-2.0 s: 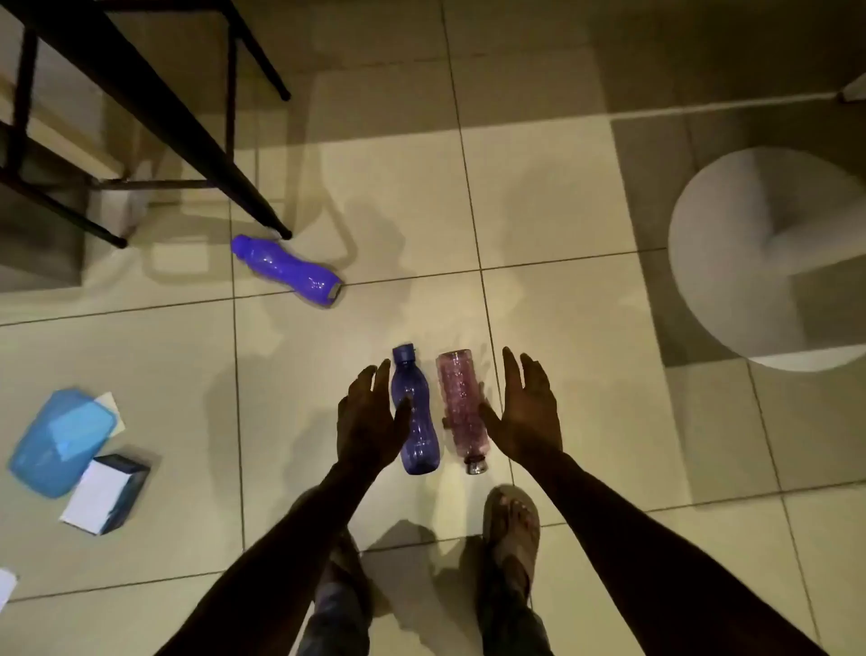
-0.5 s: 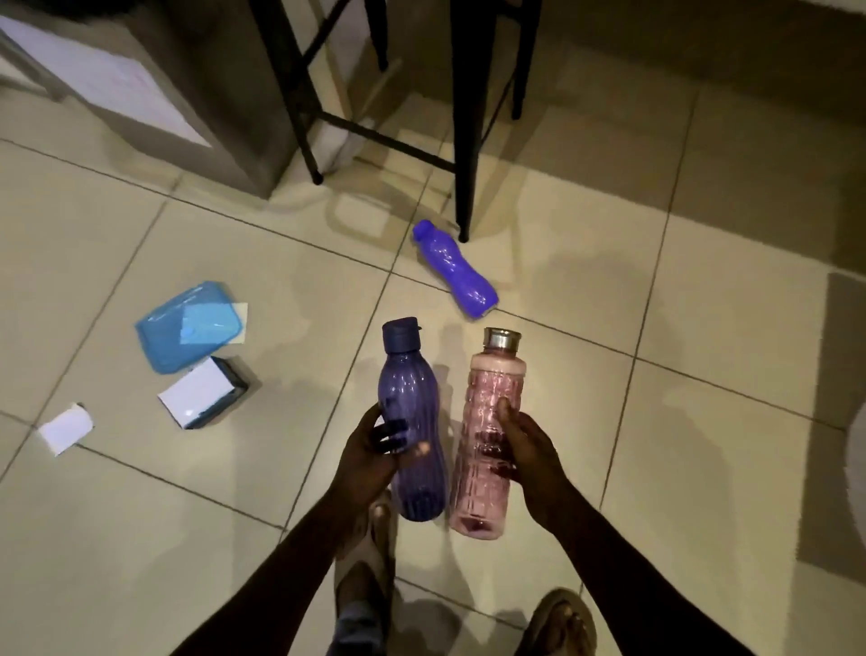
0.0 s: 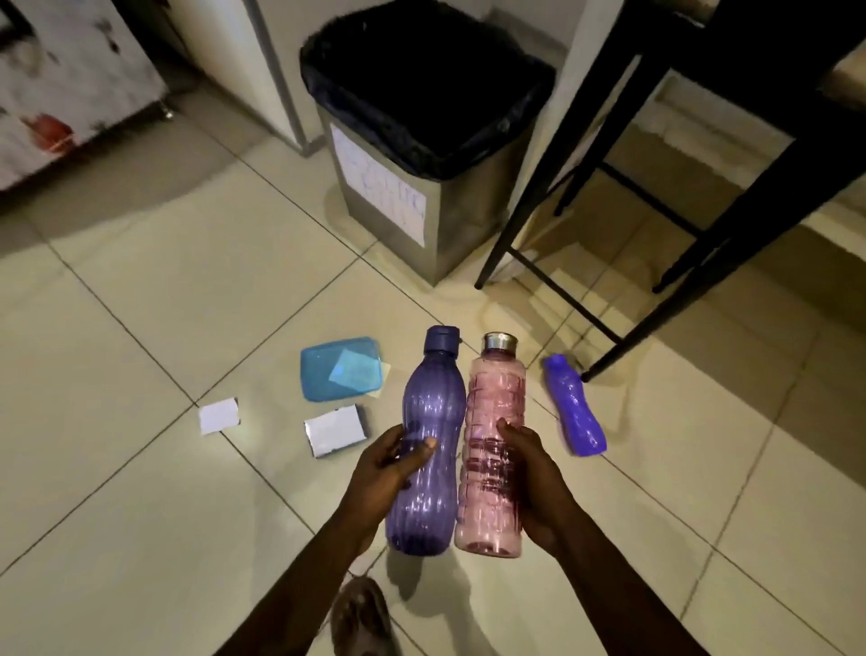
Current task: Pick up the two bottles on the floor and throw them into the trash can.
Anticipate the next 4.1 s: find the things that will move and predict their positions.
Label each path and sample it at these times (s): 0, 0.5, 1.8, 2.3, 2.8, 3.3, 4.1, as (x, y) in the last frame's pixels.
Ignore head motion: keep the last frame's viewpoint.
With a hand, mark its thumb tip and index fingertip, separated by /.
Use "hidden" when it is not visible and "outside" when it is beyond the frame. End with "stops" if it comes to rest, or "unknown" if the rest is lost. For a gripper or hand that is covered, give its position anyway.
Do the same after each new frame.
translucent dark purple curvy bottle: (429, 444) (361, 205) hidden hidden hidden hidden hidden
pink textured bottle with metal cap: (492, 446) (432, 226) hidden hidden hidden hidden hidden
left hand: (434, 447)/(430, 431) (375, 201)/(350, 192) (418, 157)/(414, 160) (416, 134)/(416, 127) (446, 238)/(449, 183) (557, 360)/(552, 308) (514, 392)/(507, 361)
right hand: (491, 434)/(484, 427) (439, 216)/(446, 224) (428, 157)/(425, 166) (427, 137)/(423, 130) (466, 228)/(493, 179) (577, 380)/(599, 333) (550, 409)/(576, 377)

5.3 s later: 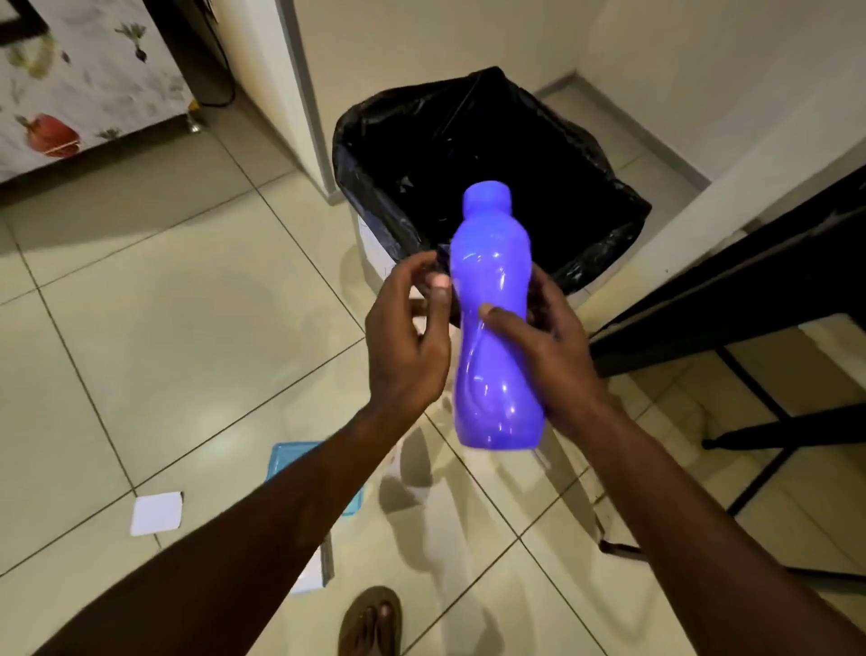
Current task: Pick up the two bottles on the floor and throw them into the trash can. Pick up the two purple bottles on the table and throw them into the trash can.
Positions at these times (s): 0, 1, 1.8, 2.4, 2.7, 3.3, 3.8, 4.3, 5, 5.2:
opaque bright violet bottle: (492, 322) (479, 262) (473, 246) (460, 272) stops
left hand: (443, 276)/(443, 257) (454, 249)/(457, 229) (461, 244)/(460, 227) (463, 251)/(455, 236) (472, 249)/(458, 235) (435, 280)/(425, 245) (404, 138)/(389, 102) unknown
right hand: (487, 302)/(511, 260) (473, 228)/(493, 241) (468, 268)/(469, 265) (482, 271)/(490, 257) (474, 264)/(481, 243) (455, 259)/(474, 231) (457, 157)/(529, 68) unknown

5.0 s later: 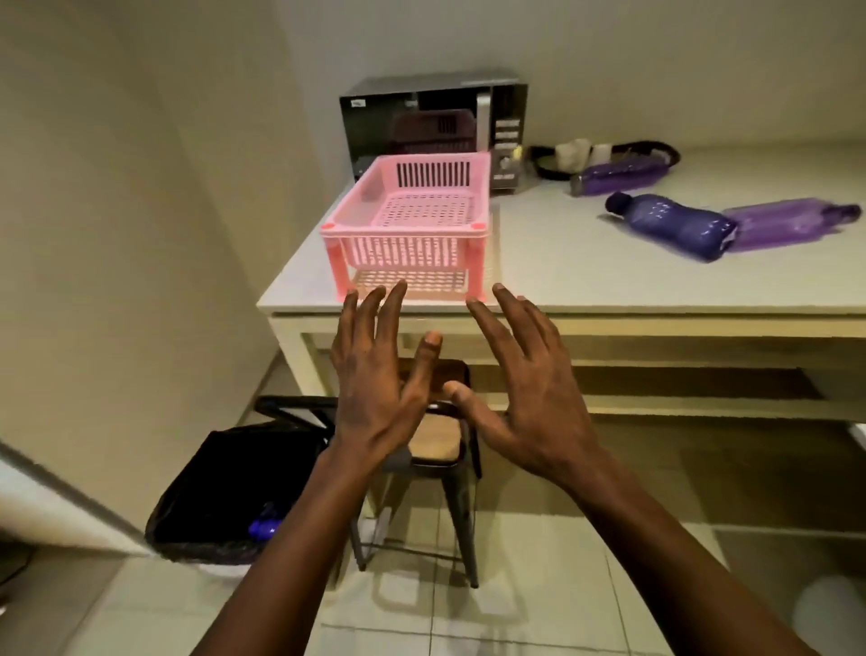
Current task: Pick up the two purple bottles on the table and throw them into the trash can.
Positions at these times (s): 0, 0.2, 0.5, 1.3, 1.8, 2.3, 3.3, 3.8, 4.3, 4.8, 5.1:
translucent dark purple curvy bottle: (674, 226) (674, 226) (674, 226) (674, 226) (675, 218) (645, 216) (655, 192) (659, 221) (649, 217) stops
light purple square bottle with purple cap: (789, 222) (789, 222) (789, 222) (789, 222) (789, 222) (789, 222) (772, 215) (704, 232) (681, 230) (666, 224) (670, 213)
left hand: (445, 330)/(414, 280) (608, 304)/(574, 253) (731, 279)/(698, 233) (738, 191)/(707, 179) (699, 206)/(660, 187) (657, 203)/(625, 191) (675, 175)/(641, 172) (681, 198)/(655, 208) (663, 192)/(637, 202) (652, 192)/(615, 202) (668, 195)/(627, 198)
right hand: (464, 379)/(495, 292) (622, 337)/(668, 258) (750, 298)/(805, 232) (795, 209)/(852, 172) (763, 191)/(783, 163) (674, 202)/(672, 179) (719, 198)/(728, 186) (709, 207)/(718, 195) (700, 210)/(710, 187) (689, 218)/(685, 200) (701, 210)/(688, 194)

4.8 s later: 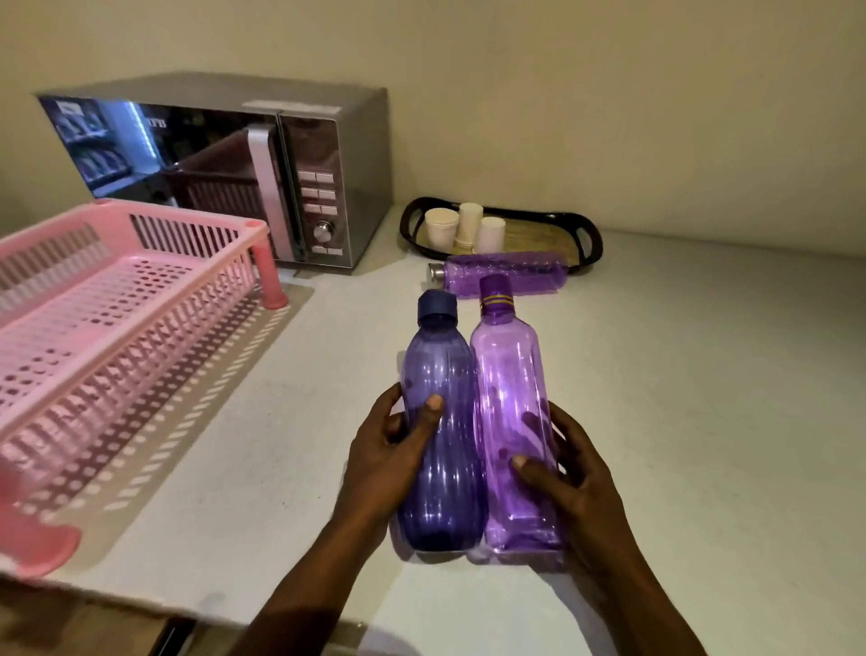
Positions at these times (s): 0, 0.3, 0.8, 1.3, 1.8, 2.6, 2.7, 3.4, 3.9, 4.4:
translucent dark purple curvy bottle: (441, 426) (407, 443) outside outside hidden outside outside outside outside (5, 654)
light purple square bottle with purple cap: (513, 422) (492, 433) outside hidden hidden outside outside outside outside outside
left hand: (440, 405)/(415, 376) (430, 453)/(395, 403) outside unknown
right hand: (514, 465)/(536, 403) (505, 499)/(518, 416) outside unknown

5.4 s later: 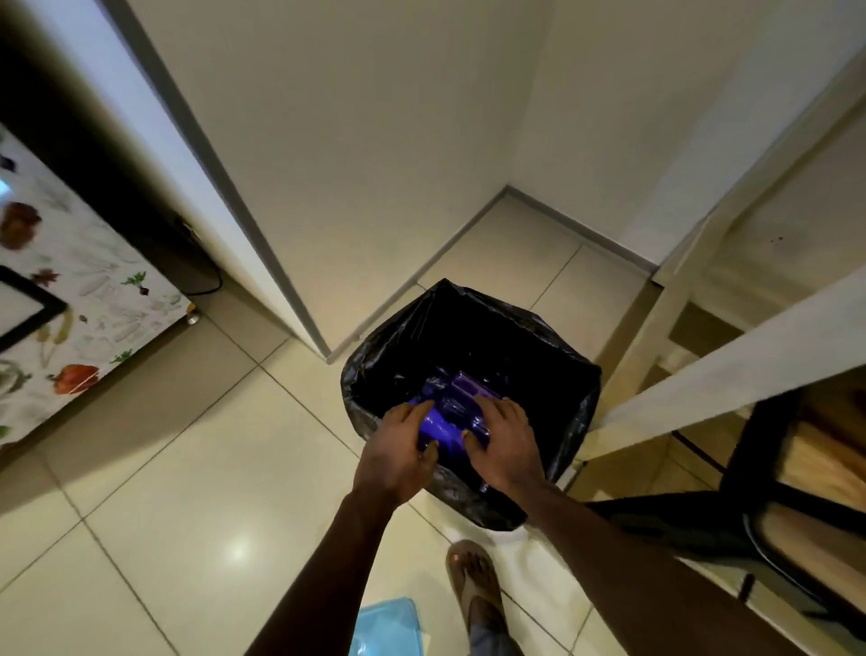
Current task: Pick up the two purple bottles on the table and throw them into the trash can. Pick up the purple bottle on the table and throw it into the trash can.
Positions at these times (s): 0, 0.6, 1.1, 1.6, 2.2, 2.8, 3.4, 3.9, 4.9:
left hand: (432, 444)/(425, 398) (492, 641)/(443, 489) unknown
right hand: (468, 432)/(483, 397) (531, 546)/(562, 415) unknown

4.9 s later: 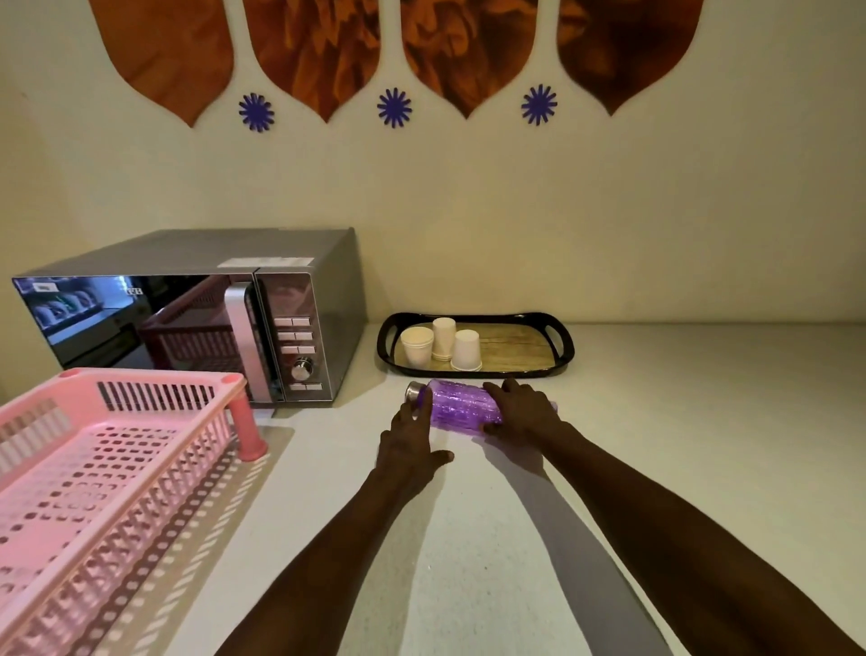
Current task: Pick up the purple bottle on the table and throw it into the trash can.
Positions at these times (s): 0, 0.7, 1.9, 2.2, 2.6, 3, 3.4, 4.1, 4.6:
purple textured bottle with metal cap: (476, 407) (466, 438) outside hidden hidden hidden hidden outside outside
left hand: (455, 457)/(428, 392) (454, 448)/(424, 420) unknown
right hand: (476, 429)/(485, 390) (470, 452)/(486, 434) unknown

